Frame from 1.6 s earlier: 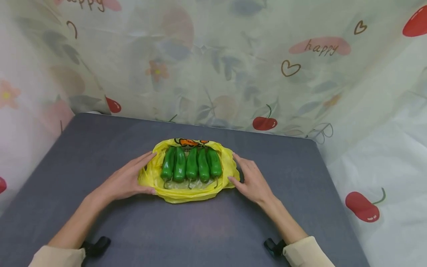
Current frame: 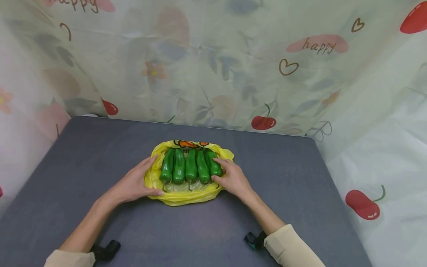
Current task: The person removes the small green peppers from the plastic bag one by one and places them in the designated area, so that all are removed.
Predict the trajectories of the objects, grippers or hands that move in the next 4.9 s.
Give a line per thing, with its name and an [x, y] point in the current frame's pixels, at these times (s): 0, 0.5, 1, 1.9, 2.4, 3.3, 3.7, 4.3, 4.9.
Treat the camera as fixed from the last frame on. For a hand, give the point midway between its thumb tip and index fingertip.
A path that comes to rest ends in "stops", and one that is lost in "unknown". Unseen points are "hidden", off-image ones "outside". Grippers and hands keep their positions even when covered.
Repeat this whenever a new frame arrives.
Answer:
small green pepper: [214, 165] [215, 163] [217, 162] [237, 161] [245, 159] [249, 156] [248, 153] stops
right hand: [213, 166] [214, 166] [217, 167] [238, 166] [246, 164] [249, 160] [248, 159] [248, 159] [253, 156]

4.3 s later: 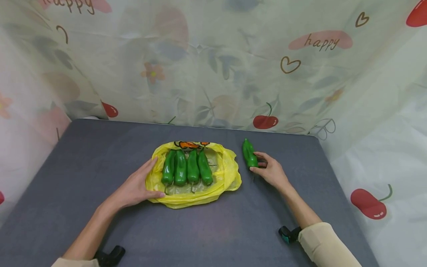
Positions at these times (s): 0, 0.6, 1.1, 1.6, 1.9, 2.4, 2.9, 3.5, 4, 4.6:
right hand: [250, 159] [255, 156] [252, 157] [243, 158] [236, 160] [225, 164] [216, 169] [208, 169] [204, 169] [203, 170]

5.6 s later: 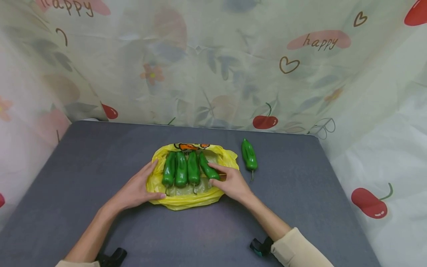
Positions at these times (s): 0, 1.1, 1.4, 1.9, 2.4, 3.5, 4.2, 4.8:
small green pepper: [209, 169] [226, 165] [232, 163] [241, 162] [247, 159] [263, 155] stops
right hand: [209, 171] [228, 169] [234, 167] [242, 166] [247, 164] [260, 158] stops

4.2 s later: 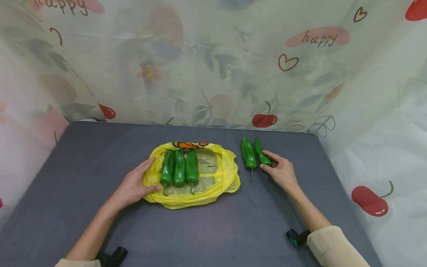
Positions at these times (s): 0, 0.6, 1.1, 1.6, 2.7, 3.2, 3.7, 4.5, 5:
right hand: [260, 157] [259, 157] [259, 157] [262, 156] [250, 153] [236, 156] [222, 159] [202, 164] [194, 166]

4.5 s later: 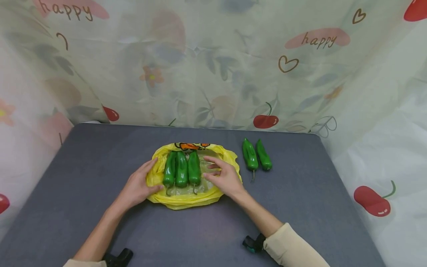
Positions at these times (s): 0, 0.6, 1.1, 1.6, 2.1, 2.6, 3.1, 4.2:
small green pepper: [194, 169] [194, 169] [195, 167] [195, 167] [197, 166] [199, 165] [204, 164] [216, 162]
right hand: [204, 165] [197, 167] [192, 167] [192, 168] [195, 167] [198, 166] [204, 164] [218, 165]

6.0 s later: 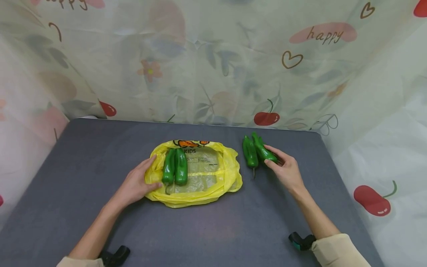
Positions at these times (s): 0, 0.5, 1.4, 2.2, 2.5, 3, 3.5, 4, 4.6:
small green pepper: [264, 151] [272, 150] [274, 150] [273, 148] [272, 148] [272, 148] stops
right hand: [262, 152] [270, 151] [272, 152] [271, 150] [271, 150] [270, 153] [267, 154] [266, 154] [258, 155]

